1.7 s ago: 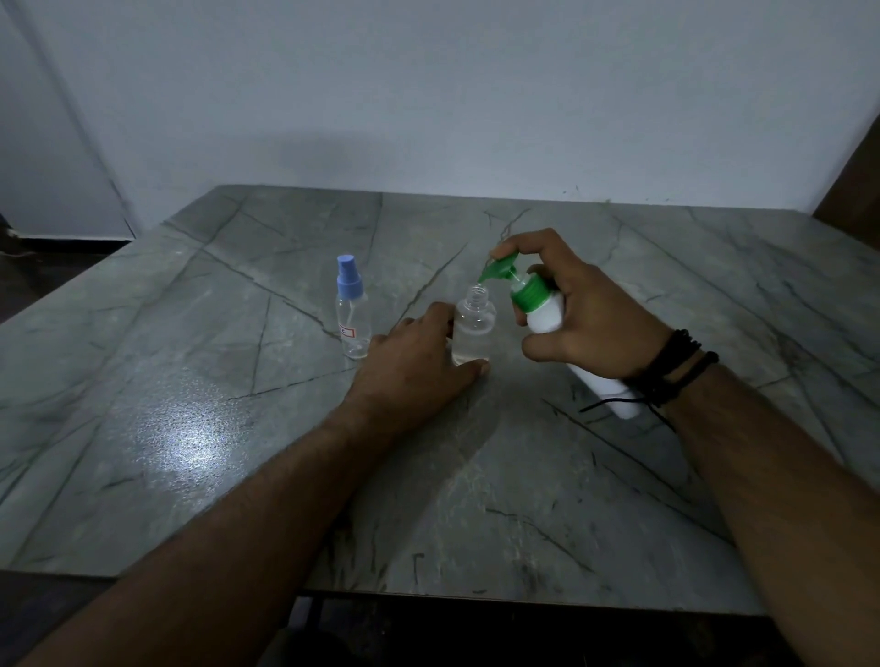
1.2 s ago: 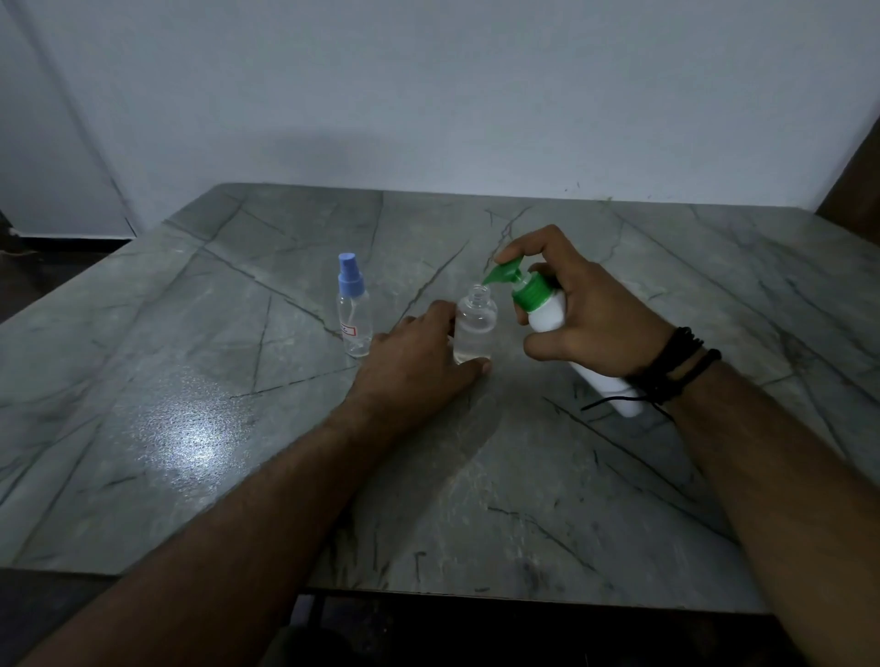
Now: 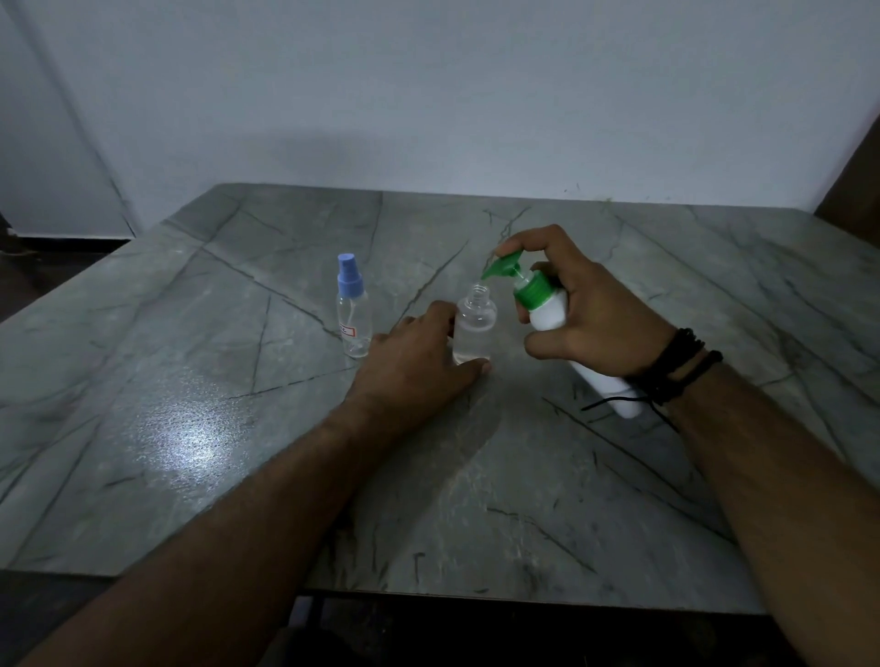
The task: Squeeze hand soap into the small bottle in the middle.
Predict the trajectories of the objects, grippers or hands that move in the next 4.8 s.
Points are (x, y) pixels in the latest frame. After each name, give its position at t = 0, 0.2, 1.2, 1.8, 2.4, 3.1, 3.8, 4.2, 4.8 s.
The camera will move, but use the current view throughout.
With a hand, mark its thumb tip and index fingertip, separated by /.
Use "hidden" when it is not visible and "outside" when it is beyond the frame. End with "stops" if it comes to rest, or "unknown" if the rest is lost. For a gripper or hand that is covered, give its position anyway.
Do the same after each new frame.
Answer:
right hand: (523, 340)/(501, 255) (522, 341)/(501, 260) (518, 355)/(486, 267) (524, 348)/(499, 272) (516, 351)/(494, 267) (524, 342)/(503, 260) (523, 343)/(501, 256) (523, 344)/(499, 258) (524, 344)/(505, 264)

